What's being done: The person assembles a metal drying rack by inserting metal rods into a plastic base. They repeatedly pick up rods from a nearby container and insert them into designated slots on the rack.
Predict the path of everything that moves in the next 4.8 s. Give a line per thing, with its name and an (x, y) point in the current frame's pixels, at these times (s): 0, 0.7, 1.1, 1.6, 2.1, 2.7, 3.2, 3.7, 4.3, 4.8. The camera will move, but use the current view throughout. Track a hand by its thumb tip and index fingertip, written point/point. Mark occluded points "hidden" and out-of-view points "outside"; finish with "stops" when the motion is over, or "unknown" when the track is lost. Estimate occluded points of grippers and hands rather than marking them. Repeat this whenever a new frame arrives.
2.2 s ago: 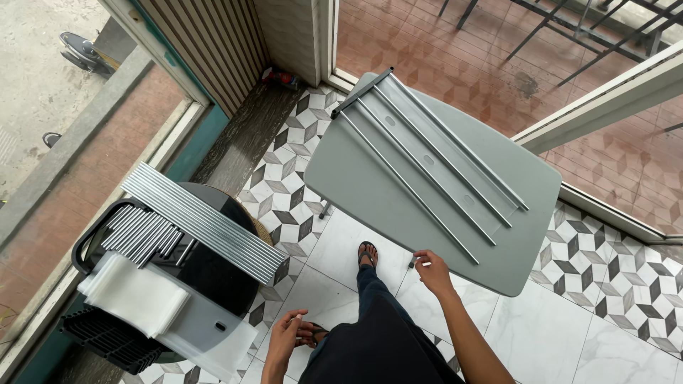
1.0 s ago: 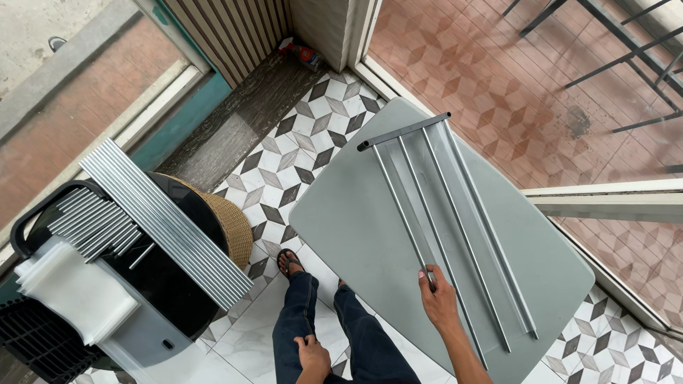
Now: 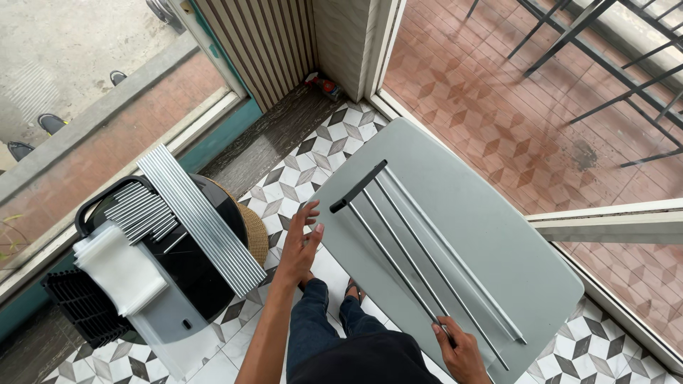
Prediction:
rack shelf with black end bar, rods and clear sheet: (432, 262) (444, 284) (444, 280) (444, 283) (445, 279) (444, 281) (443, 282) stops
long silver metal rod: (416, 294) hidden hidden hidden hidden hidden (418, 312) stops
long silver metal rod: (432, 279) (445, 300) (446, 302) (445, 303) (445, 305) (436, 300) (430, 297) stops
left hand: (321, 225)/(318, 205) (352, 218)/(366, 227) (351, 216)/(361, 230) (352, 223)/(358, 226) (348, 223)/(354, 226) stops
right hand: (435, 324)/(437, 324) (357, 240)/(357, 246) (360, 239)/(358, 242) (358, 237)/(357, 247) (355, 242)/(358, 251) (354, 241)/(357, 250) (366, 244)/(373, 264) (359, 248)/(364, 268) (357, 251)/(363, 269) (357, 254)/(362, 269)

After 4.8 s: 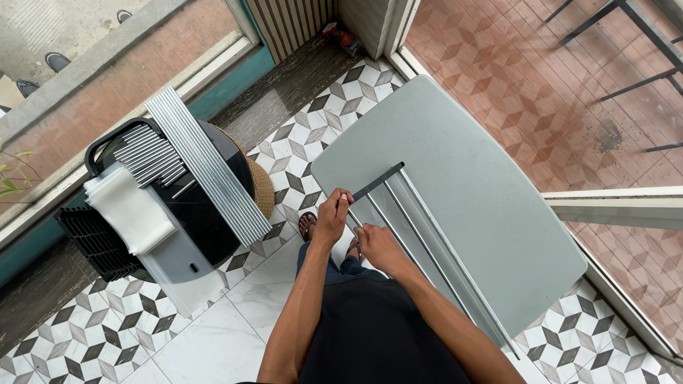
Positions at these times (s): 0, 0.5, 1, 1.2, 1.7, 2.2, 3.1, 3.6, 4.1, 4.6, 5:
rack shelf with black end bar, rods and clear sheet: (435, 267) (434, 229) (454, 236) stops
long silver metal rod: (412, 294) (411, 292) (423, 284) (412, 282) (354, 287) (266, 280) (248, 168) (232, 162) (216, 160) stops
long silver metal rod: (419, 276) (419, 249) (437, 250) stops
left hand: (344, 196)/(351, 202) (343, 168)/(340, 163) (361, 218)/(363, 198) (395, 274)/(399, 263) (349, 282)/(355, 268) (262, 268)/(264, 257) (245, 313)/(246, 303) (250, 309)/(252, 303) (250, 315)/(253, 308) (251, 314)/(253, 308) (245, 312)/(249, 305)
right hand: (355, 228)/(360, 244) (369, 244)/(379, 256) (395, 234)/(387, 241) (380, 230)/(373, 239) (320, 262)/(320, 258) (273, 276)/(270, 260) (268, 193)/(267, 189) (256, 203)/(256, 193) (244, 203)/(241, 185) (240, 200)/(235, 182) (243, 198)/(239, 176)

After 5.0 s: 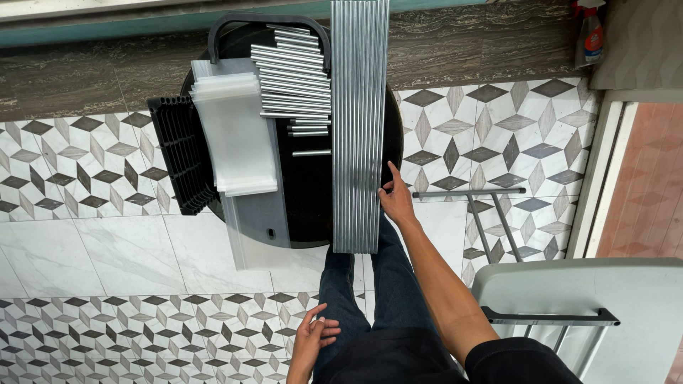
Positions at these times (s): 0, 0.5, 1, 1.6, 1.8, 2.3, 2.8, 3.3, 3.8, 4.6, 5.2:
rack shelf with black end bar, rods and clear sheet: (557, 341) (557, 341) (557, 341) (561, 351) (568, 360) (556, 372) (569, 382) outside outside (607, 377) outside
long silver metal rod: (527, 332) (527, 332) (527, 332) (527, 346) (532, 361) (523, 371) (524, 379) outside outside outside outside
left hand: (321, 318)/(326, 307) (329, 293)/(337, 282) (364, 290)/(372, 285) (515, 314)/(529, 298) (588, 303)/(604, 284) (620, 315)/(613, 299) (652, 337)/(649, 321) (673, 345)/(669, 331) (658, 332)/(652, 317) (644, 286)/(653, 268) (651, 355)/(671, 338)
right hand: (381, 192)/(391, 162) (441, 275)/(437, 262) outside outside outside outside outside outside outside outside outside

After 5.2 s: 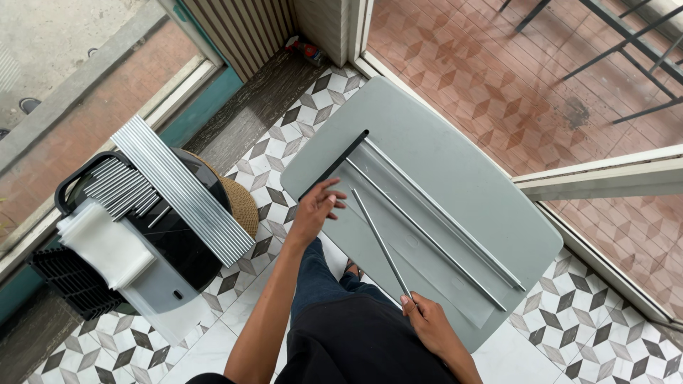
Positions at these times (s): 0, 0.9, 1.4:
long silver metal rod: (408, 293) (267, 262) (217, 175)
left hand: (331, 198)/(337, 182) (188, 312)/(199, 294) (185, 360)/(193, 345)
right hand: (403, 295)/(412, 319) (284, 280)/(282, 272) (233, 208)/(232, 198)

